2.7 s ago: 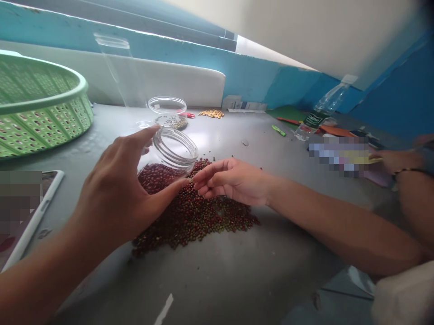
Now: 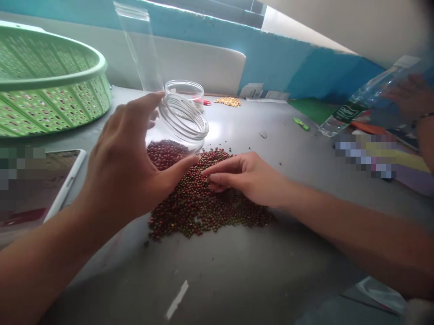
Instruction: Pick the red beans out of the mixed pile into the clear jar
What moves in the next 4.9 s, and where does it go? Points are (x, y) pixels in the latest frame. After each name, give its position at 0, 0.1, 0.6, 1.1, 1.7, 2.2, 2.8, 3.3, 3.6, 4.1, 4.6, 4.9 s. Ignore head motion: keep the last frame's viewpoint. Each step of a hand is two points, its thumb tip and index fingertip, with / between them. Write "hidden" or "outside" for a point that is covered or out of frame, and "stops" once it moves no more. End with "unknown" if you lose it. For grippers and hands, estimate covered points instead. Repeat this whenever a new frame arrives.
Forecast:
clear plastic jar with red beans: (174, 135) (175, 135) (177, 141) (179, 141) (181, 144) (207, 161) (171, 131) (169, 131) (172, 135) (176, 138) stops
left hand: (195, 160)/(163, 96) (197, 162)/(162, 97) (195, 162)/(166, 102) (195, 161)/(169, 104) (197, 163)/(173, 105) (214, 175)/(212, 122) (192, 151)/(156, 83) (188, 146)/(150, 83) (189, 151)/(158, 92) (192, 154)/(165, 97) (195, 158)/(166, 99) (195, 159)/(166, 100)
right hand: (210, 180)/(201, 176) (215, 173)/(204, 172) (215, 185)/(203, 173) (216, 185)/(202, 177) (220, 176)/(208, 171) (263, 105)/(240, 106) (222, 160)/(215, 146) (206, 184)/(197, 188) (219, 168)/(206, 165) (221, 179)/(203, 165) (224, 180)/(204, 168) (228, 178)/(203, 168)

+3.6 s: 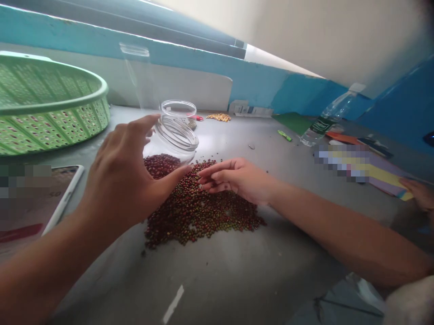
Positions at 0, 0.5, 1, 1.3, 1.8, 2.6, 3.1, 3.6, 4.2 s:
clear plastic jar with red beans: (169, 151) (172, 153) (173, 154) (174, 155) stops
left hand: (184, 164)/(157, 116) (187, 167)/(164, 120) (189, 170)/(164, 122) (189, 171)/(165, 122) (190, 172)/(164, 124) (189, 172)/(165, 124) (192, 172)/(168, 125) (192, 174)/(169, 127) (191, 173)/(170, 122)
right hand: (211, 178)/(199, 176) (214, 188)/(196, 176) (216, 189)/(197, 179) (220, 187)/(196, 179) (216, 175)/(205, 173) (220, 188)/(197, 173) (221, 192)/(195, 178) (221, 191)/(194, 181) (224, 170)/(210, 164)

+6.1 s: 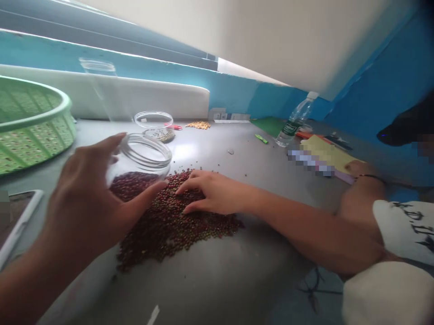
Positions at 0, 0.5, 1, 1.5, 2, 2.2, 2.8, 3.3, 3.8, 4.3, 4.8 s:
clear plastic jar with red beans: (139, 168) (143, 171) (144, 172) (144, 170) (149, 174) (149, 173) (151, 173) (153, 171) (153, 173) stops
left hand: (160, 184)/(120, 136) (162, 184)/(132, 136) (161, 185)/(133, 136) (162, 185)/(132, 135) (163, 186)/(139, 140) (165, 186)/(139, 140) (168, 188)/(140, 143) (172, 191)/(142, 142) (167, 188)/(141, 139) (165, 187)/(140, 141) (164, 187)/(142, 141)
right hand: (185, 213)/(177, 195) (180, 192)/(174, 194) (184, 197)/(171, 194) (186, 204)/(173, 206) (192, 218)/(183, 224) (185, 204)/(179, 205) (183, 189)/(178, 183) (186, 172)/(188, 169) (188, 214)/(179, 217) (187, 188)/(178, 191) (186, 194)/(181, 192)

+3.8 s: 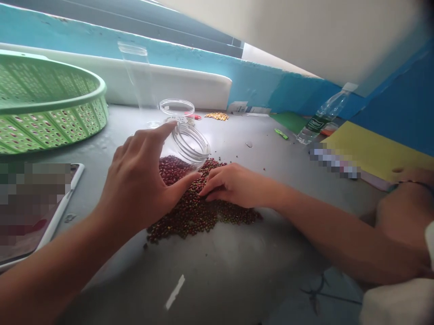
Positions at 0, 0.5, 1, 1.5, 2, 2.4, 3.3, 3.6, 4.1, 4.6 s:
right hand: (208, 198)/(200, 200) (209, 175)/(201, 176) (208, 180)/(203, 177) (197, 192)/(190, 195) (208, 172)/(198, 169) (205, 181)/(197, 172) (209, 180)/(196, 171) (213, 183)/(198, 174) (212, 181)/(200, 170) (217, 185)/(200, 176)

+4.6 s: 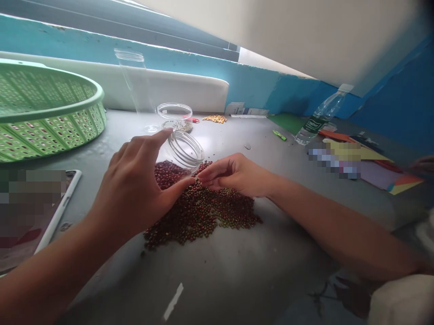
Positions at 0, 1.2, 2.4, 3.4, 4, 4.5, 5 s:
clear plastic jar with red beans: (178, 161) (150, 145) (136, 163) (143, 168) (144, 166) (146, 173) (149, 174)
left hand: (189, 177)/(170, 131) (176, 164)/(134, 113) (161, 189)/(121, 132) (161, 191)/(130, 137) (162, 194)/(128, 138) (165, 198)/(134, 141) (164, 198)/(136, 142)
right hand: (215, 189)/(198, 180) (207, 182)/(198, 165) (184, 200)/(174, 201) (222, 156)/(212, 154) (225, 169)/(223, 165) (225, 170)/(226, 170) (222, 164)/(226, 167)

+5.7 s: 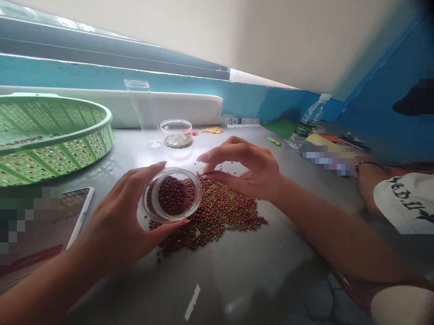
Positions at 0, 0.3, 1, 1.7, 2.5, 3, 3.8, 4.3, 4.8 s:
left hand: (180, 217)/(163, 165) (180, 218)/(164, 166) (177, 211)/(155, 161) (177, 211)/(155, 161) (178, 211)/(157, 162) (180, 215)/(161, 165) (178, 209)/(155, 162) (171, 217)/(160, 167) (170, 218)/(157, 168)
right hand: (212, 174)/(198, 163) (210, 174)/(193, 153) (229, 176)/(227, 174) (224, 175)/(223, 173) (224, 174)/(224, 176) (212, 158)/(212, 159) (219, 221)/(208, 216) (212, 201)/(202, 203) (207, 183)/(197, 186)

